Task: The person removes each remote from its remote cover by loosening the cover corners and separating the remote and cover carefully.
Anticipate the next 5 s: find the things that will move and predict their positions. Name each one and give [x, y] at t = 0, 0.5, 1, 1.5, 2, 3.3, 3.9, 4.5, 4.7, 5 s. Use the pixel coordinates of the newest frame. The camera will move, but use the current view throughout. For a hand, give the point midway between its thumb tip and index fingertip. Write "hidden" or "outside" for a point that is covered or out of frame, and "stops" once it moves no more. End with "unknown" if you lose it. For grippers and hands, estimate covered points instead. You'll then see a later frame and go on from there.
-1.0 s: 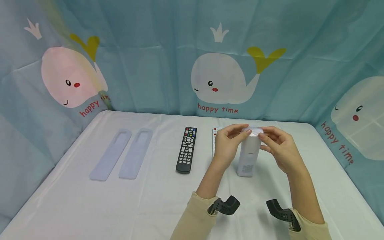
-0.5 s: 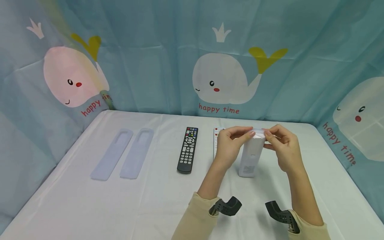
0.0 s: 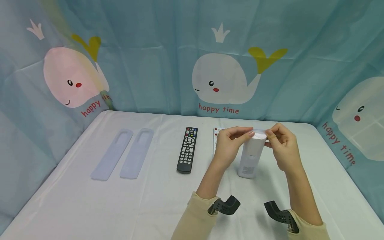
left hand: [250, 132] [254, 134] [258, 135] [259, 137] [256, 135] [248, 132] stops

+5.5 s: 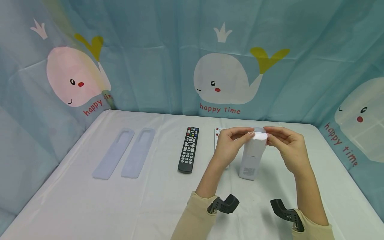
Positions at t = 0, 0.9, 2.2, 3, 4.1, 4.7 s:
right hand: [262, 132] [264, 132] [263, 136] [263, 136] [260, 137] [263, 142]

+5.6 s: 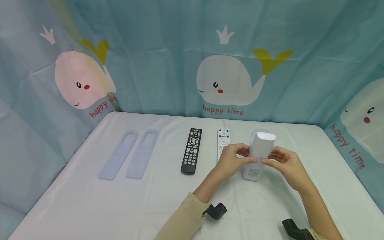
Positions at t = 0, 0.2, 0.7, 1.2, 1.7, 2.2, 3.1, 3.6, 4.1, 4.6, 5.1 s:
left hand: [253, 157] [253, 157] [252, 158] [251, 161] [250, 163] [250, 165] [249, 166] [249, 161] [247, 158] [247, 158] [247, 162]
right hand: [260, 158] [260, 158] [259, 159] [258, 161] [258, 164] [257, 165] [255, 166] [256, 164] [262, 157] [266, 151] [273, 146]

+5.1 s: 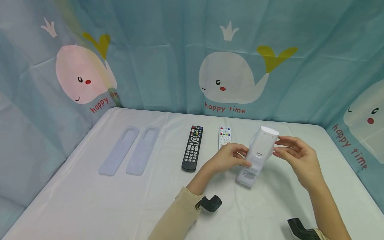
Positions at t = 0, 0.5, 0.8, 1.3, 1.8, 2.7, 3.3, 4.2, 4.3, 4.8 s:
white remote with QR code: [257, 155] [258, 159] [257, 158] [256, 157] [255, 158] [252, 156] [252, 153] [250, 152] [251, 151] [253, 150]
translucent silicone remote cover: [254, 161] [254, 163] [253, 163] [251, 161] [250, 162] [245, 158] [245, 155] [243, 153] stops
left hand: [248, 161] [249, 163] [248, 162] [247, 160] [246, 161] [239, 157] [225, 158] [215, 158] stops
right hand: [275, 145] [278, 142] [273, 137] [266, 136] [263, 138] [267, 141] [271, 139] [269, 138] [270, 138] [273, 138]

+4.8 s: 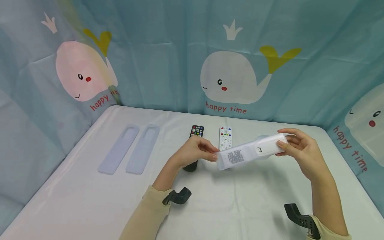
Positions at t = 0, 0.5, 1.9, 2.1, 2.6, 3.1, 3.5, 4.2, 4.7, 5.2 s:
white remote with QR code: [254, 151] [255, 150] [261, 147] [260, 147] [258, 149] [258, 149] [260, 148] [263, 147] [265, 146] [266, 146]
translucent silicone remote cover: [244, 153] [244, 153] [241, 151] [240, 152] [238, 154] [237, 153] [238, 153] [237, 152] [235, 152] [232, 152]
left hand: [214, 157] [213, 157] [213, 152] [217, 152] [217, 154] [215, 154] [214, 154] [213, 153] [211, 153] [208, 152]
right hand: [275, 139] [276, 140] [283, 137] [281, 136] [279, 137] [280, 137] [282, 137] [286, 136] [288, 136] [290, 135]

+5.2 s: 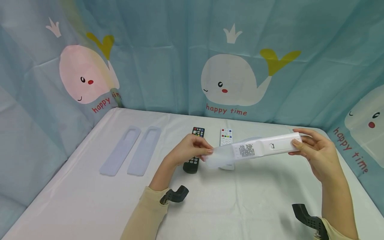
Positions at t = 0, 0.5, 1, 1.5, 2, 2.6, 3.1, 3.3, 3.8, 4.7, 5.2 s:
translucent silicone remote cover: [233, 153] [230, 154] [229, 158] [225, 162] [225, 163] [224, 163] [223, 161] [222, 161] [221, 160] [210, 151] [201, 146]
left hand: [209, 153] [207, 154] [216, 156] [220, 157] [221, 159] [220, 158] [219, 157] [219, 157] [217, 156] [207, 147] [197, 141]
right hand: [291, 136] [292, 136] [287, 135] [283, 134] [281, 134] [286, 134] [292, 133] [294, 133] [300, 132] [298, 132] [290, 134]

